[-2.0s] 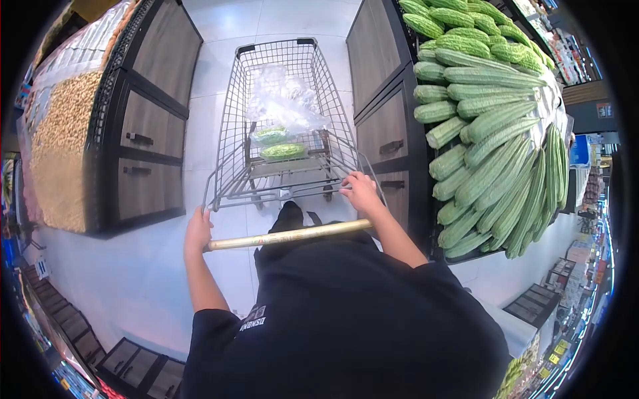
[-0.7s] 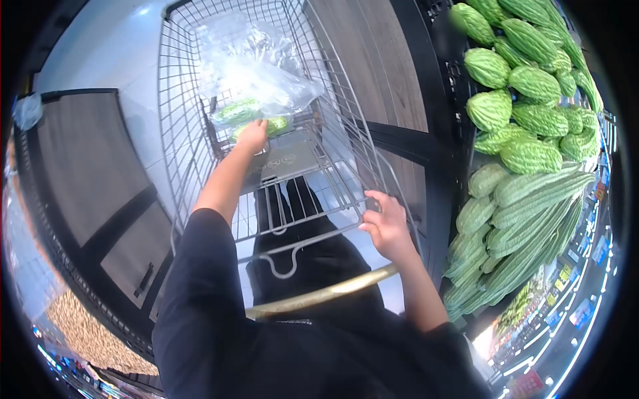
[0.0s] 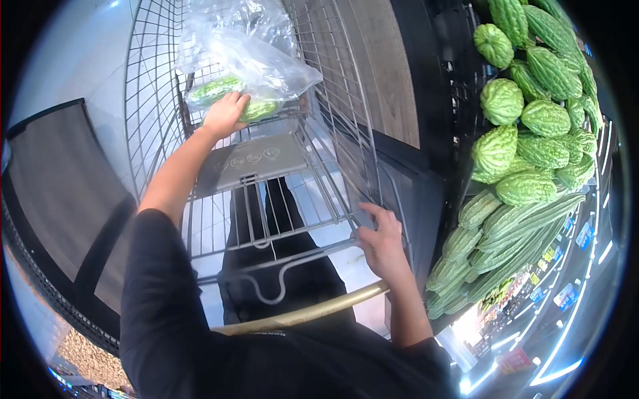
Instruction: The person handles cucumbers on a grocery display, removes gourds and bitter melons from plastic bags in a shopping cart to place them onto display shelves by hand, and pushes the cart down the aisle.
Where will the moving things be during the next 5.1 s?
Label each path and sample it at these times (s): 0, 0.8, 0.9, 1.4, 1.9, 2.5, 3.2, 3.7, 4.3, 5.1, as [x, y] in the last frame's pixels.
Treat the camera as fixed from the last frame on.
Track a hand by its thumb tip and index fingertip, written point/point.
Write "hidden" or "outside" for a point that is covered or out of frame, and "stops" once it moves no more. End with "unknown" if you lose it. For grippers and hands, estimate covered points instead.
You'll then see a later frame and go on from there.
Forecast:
green bitter melon: [252, 110] [237, 112] [245, 115] [260, 130] [269, 116] [307, 135] [295, 219] [276, 218] [305, 225] [555, 189]
clear plastic bag: [268, 78] [332, 168] [345, 179] [371, 214] [372, 217] [382, 253] [341, 288] [322, 285] [332, 258] [291, 153]
left hand: [243, 124]/[246, 98] [224, 298]/[258, 163] [241, 301]/[249, 164] [295, 268]/[273, 185] [333, 224]/[289, 150] [373, 327]/[378, 245] [387, 383]/[440, 356] [432, 322]/[404, 311] [272, 278]/[265, 260] [143, 137]/[154, 140]
right hand: [356, 243]/[361, 239] [398, 286]/[407, 250] [421, 281]/[423, 268] [460, 367]/[474, 352] [423, 330]/[432, 322] [379, 347]/[434, 310] [421, 323]/[389, 301] [395, 309]/[368, 296] [394, 345]/[382, 311] [597, 255]/[591, 231]

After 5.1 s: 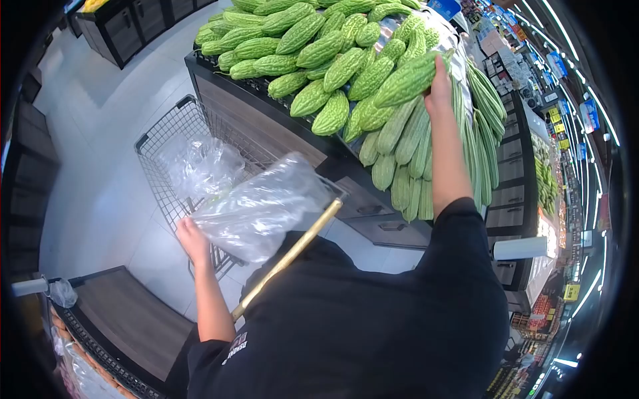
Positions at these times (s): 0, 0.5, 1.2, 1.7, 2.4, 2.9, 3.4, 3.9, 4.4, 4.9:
green bitter melon: [407, 80] [386, 46] hidden hidden hidden hidden hidden hidden hidden hidden
green bitter melon: [211, 203] [211, 203] [211, 203] [219, 194] [198, 194] [203, 160] [182, 173] [174, 158] [203, 159] [222, 160]
clear plastic bag: [262, 209] [195, 176] [170, 162] stops
clear plastic bag: [205, 170] [205, 170] [205, 170] [211, 170] [203, 161] [205, 142] [187, 135] [179, 127] [203, 117] [223, 148]
left hand: [187, 219]/[192, 221] [152, 201]/[147, 196] [207, 208]/[202, 198] [216, 203]/[208, 197] [177, 201]/[197, 187] [207, 170]/[203, 156] [157, 157]/[161, 145] [130, 97]/[142, 103] [155, 96]/[165, 103] [224, 109]/[223, 108]
right hand: [440, 57]/[429, 58] [390, 19]/[418, 30] [316, 140]/[311, 131] [285, 187]/[277, 182] [229, 136]/[234, 144] [198, 73]/[202, 82] [185, 44]/[197, 59] [199, 56]/[213, 68] [192, 137]/[185, 140] [217, 145]/[232, 115]

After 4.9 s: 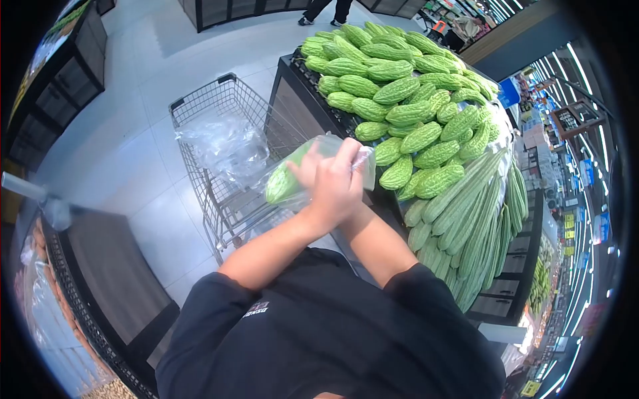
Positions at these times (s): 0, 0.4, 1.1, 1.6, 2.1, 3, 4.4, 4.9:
wire shopping cart: [245, 165] [245, 165] [245, 165] [245, 165] [245, 165] [245, 165] [221, 177] [207, 208]
green bitter melon: [292, 174] [312, 163] [295, 208] [335, 229] [465, 142] [435, 98] [445, 102] [445, 102]
clear plastic bag: [315, 172] [343, 183] [346, 227] [322, 225] [314, 211] [222, 155] stops
left hand: [360, 154]/[360, 152] [398, 244]/[410, 227] [269, 140]/[273, 145] [262, 159]/[266, 162] [275, 162]/[268, 149] [204, 124]/[212, 113] [161, 234]/[154, 229] [145, 260]/[143, 251]
right hand: [298, 160]/[322, 139] [309, 149]/[353, 130] [287, 212]/[318, 163] [328, 257]/[355, 207] [490, 125]/[490, 119] [444, 91]/[457, 83] [282, 222]/[291, 207] [260, 276]/[273, 261]

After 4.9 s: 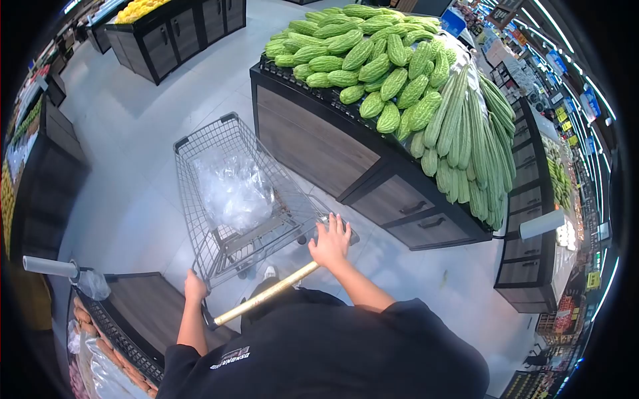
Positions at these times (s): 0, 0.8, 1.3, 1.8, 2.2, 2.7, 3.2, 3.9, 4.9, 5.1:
wire shopping cart: [245, 204] [254, 242] [286, 264] [319, 286] [341, 302] [373, 315] [403, 320] [435, 326] [465, 312] [472, 307]
left hand: [199, 280]/[195, 274] [201, 300]/[195, 291] [213, 311]/[207, 296] [232, 310]/[229, 294] [256, 303]/[255, 291] [295, 295]/[305, 282] [355, 282]/[363, 274] [412, 283]/[414, 278] [451, 282]/[450, 279] [456, 279]/[455, 276]
right hand: [313, 241]/[320, 223] [331, 294]/[349, 280] [342, 334]/[364, 319] [350, 360]/[367, 356] [349, 377]/[368, 375] [347, 388]/[370, 387] [363, 385]/[376, 389] [394, 387]/[398, 393] [442, 370]/[439, 374] [455, 363]/[452, 367]

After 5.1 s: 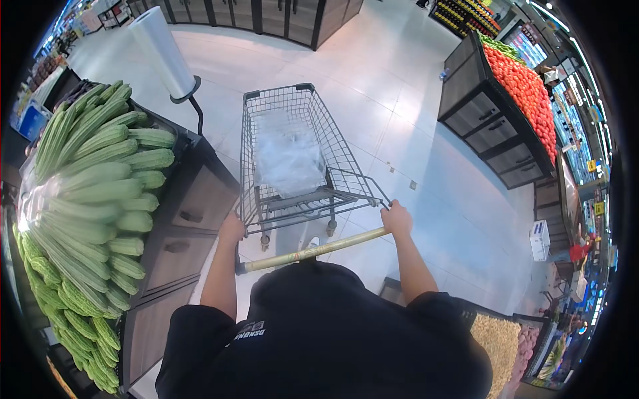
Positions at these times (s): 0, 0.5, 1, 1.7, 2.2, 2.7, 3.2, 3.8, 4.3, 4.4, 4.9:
wire shopping cart: [295, 170] [287, 129] [264, 98] [237, 78] [217, 64] [197, 63] [179, 66] [161, 57] [149, 55] [147, 55] [138, 62]
small black device: hidden hidden hidden hidden hidden hidden hidden hidden hidden [156, 52] [123, 57]
left hand: [238, 223]/[237, 218] [238, 186]/[236, 184] [235, 153]/[230, 155] [232, 153]/[234, 162] [254, 149]/[258, 155] [227, 111]/[230, 117] [206, 90]/[209, 96] [187, 73]/[189, 80] [169, 51]/[171, 57] [156, 49]/[158, 54] [121, 56]/[122, 61]
right hand: [384, 211]/[393, 209] [370, 143]/[379, 144] [348, 96]/[354, 95] [313, 59]/[311, 57] [284, 46]/[274, 43] [255, 38]/[252, 36] [231, 36]/[230, 38] [202, 34]/[201, 36] [184, 33]/[183, 35] [181, 33]/[180, 35] [171, 32]/[171, 34]

